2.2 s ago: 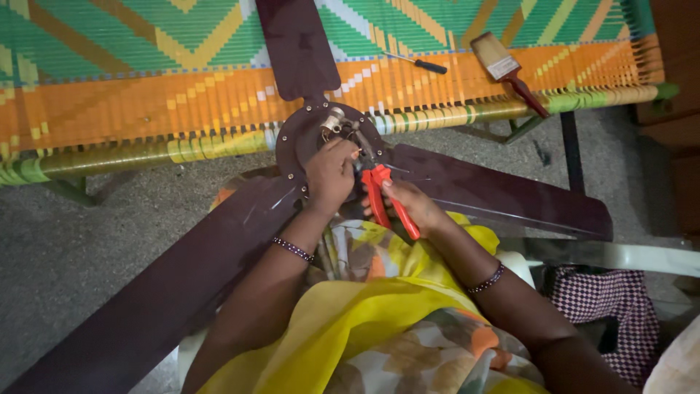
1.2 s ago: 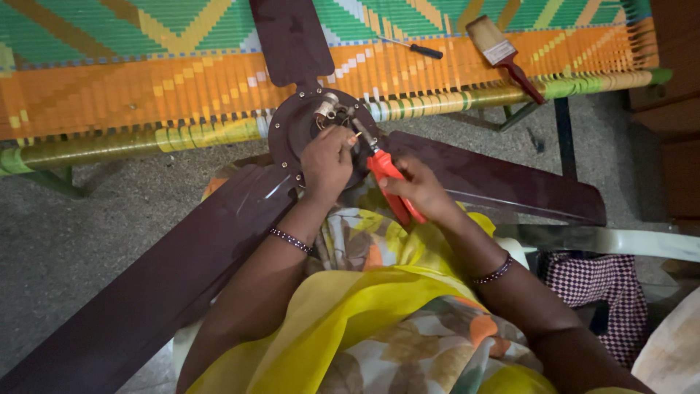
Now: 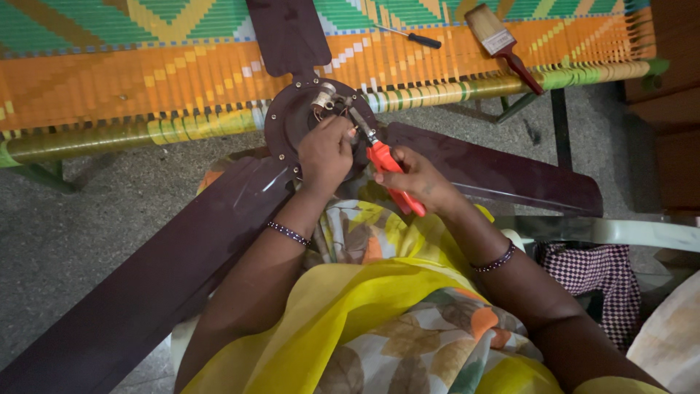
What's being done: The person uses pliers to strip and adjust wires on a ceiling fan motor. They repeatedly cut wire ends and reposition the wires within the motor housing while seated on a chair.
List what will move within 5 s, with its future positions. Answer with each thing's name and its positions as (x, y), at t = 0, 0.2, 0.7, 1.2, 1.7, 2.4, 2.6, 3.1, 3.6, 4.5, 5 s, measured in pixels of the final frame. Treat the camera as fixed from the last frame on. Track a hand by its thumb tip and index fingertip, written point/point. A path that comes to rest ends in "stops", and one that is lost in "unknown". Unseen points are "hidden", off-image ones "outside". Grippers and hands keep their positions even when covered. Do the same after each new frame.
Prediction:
right hand: (378, 179)/(380, 166) (378, 178)/(380, 165) (372, 172)/(368, 163) (369, 174)/(370, 166) (370, 170)/(366, 164) (367, 169)/(369, 161) (368, 167)/(369, 162) (371, 171)/(382, 162) (372, 161)/(368, 157) (373, 157)/(367, 157) (370, 172)/(383, 160)

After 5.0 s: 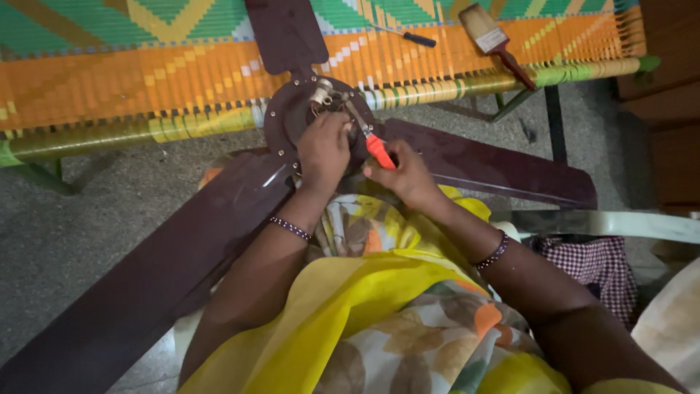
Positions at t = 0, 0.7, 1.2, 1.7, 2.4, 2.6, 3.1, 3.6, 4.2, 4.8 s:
right hand: (368, 169)/(380, 158) (384, 160)/(387, 165) (372, 165)/(378, 163) (373, 164)/(383, 168) (374, 162)/(380, 167) (374, 161)/(379, 167) (372, 167)/(379, 165) (367, 167)/(378, 147) (375, 169)/(378, 158) (373, 161)/(364, 163)

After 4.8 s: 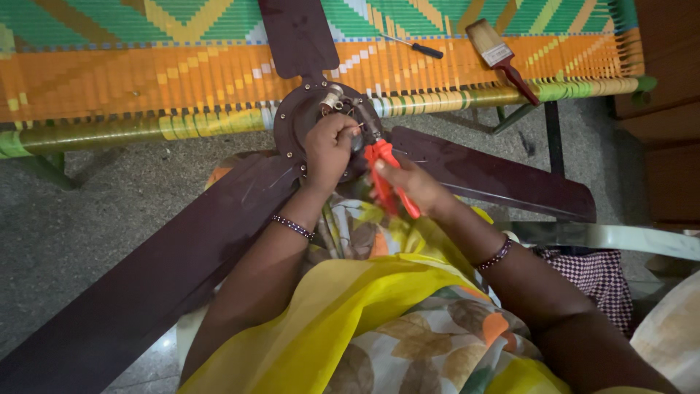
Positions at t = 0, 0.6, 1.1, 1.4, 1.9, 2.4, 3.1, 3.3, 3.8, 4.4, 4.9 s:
red-handled pliers: (381, 156) (382, 147) (381, 155) (380, 153) (398, 144) (392, 148) stops
right hand: (379, 163)/(370, 165) (374, 169)/(393, 140) (382, 161)/(372, 164) (386, 154)/(369, 165) (395, 160)/(397, 149) (400, 160)/(389, 150) (393, 170)/(397, 170) (390, 170)/(394, 168) (388, 166)/(388, 161) stops

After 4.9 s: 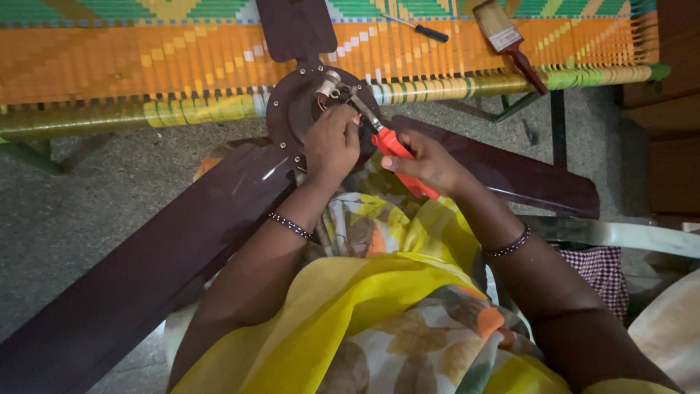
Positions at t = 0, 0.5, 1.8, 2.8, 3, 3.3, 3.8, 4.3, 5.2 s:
left hand: (353, 119)/(353, 117) (351, 120)/(353, 118) (346, 120)/(345, 111) (407, 156)/(393, 148) (406, 152)/(394, 147) (405, 149)/(387, 144) (404, 143)/(399, 147) (348, 111)/(347, 108) (346, 111)/(351, 108)
right hand: (385, 163)/(388, 155) (382, 166)/(393, 157) (374, 167)/(391, 142) (371, 181)/(366, 177) (375, 179)/(369, 172) (375, 182)/(366, 170) (384, 178)/(374, 170) (384, 167)/(374, 148) (379, 166)/(375, 157)

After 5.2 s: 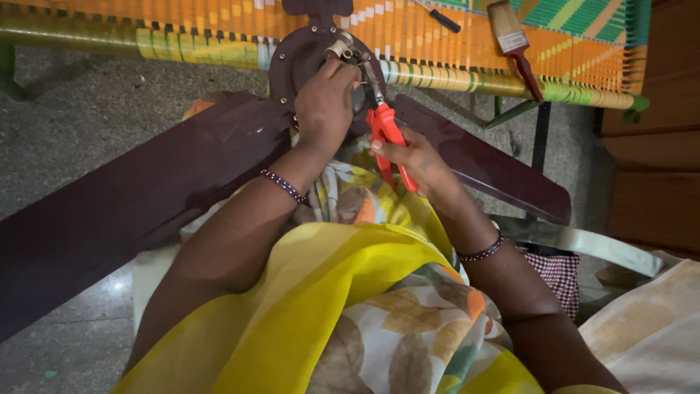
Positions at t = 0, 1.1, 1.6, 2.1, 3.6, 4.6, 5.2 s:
left hand: (351, 81)/(357, 79) (347, 82)/(355, 77) (347, 84)/(356, 78) (386, 108)/(372, 116) (399, 124)/(381, 122) (357, 90)/(350, 87) (341, 85)/(348, 74)
right hand: (375, 144)/(370, 136) (376, 143)/(372, 137) (373, 143)/(372, 140) (370, 150)/(368, 128) (366, 150)/(358, 133) (373, 138)/(366, 125) (363, 141)/(360, 121)

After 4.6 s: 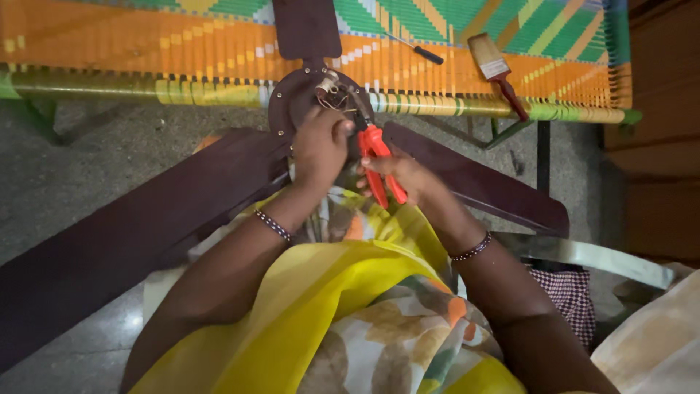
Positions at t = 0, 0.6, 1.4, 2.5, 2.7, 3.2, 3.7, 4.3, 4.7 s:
left hand: (351, 122)/(344, 119) (335, 119)/(341, 109) (340, 114)/(341, 113) (341, 114)/(341, 116) (342, 113)/(343, 114) (341, 113)/(344, 115) (343, 112)/(344, 116) (336, 119)/(342, 113) (336, 122)/(344, 116)
right hand: (368, 163)/(362, 152) (358, 167)/(356, 149) (356, 168)/(378, 144) (355, 168)/(378, 138) (359, 161)/(360, 153) (381, 148)/(360, 157) (375, 154)/(383, 144) (371, 158)/(371, 157) (365, 161)/(374, 160)

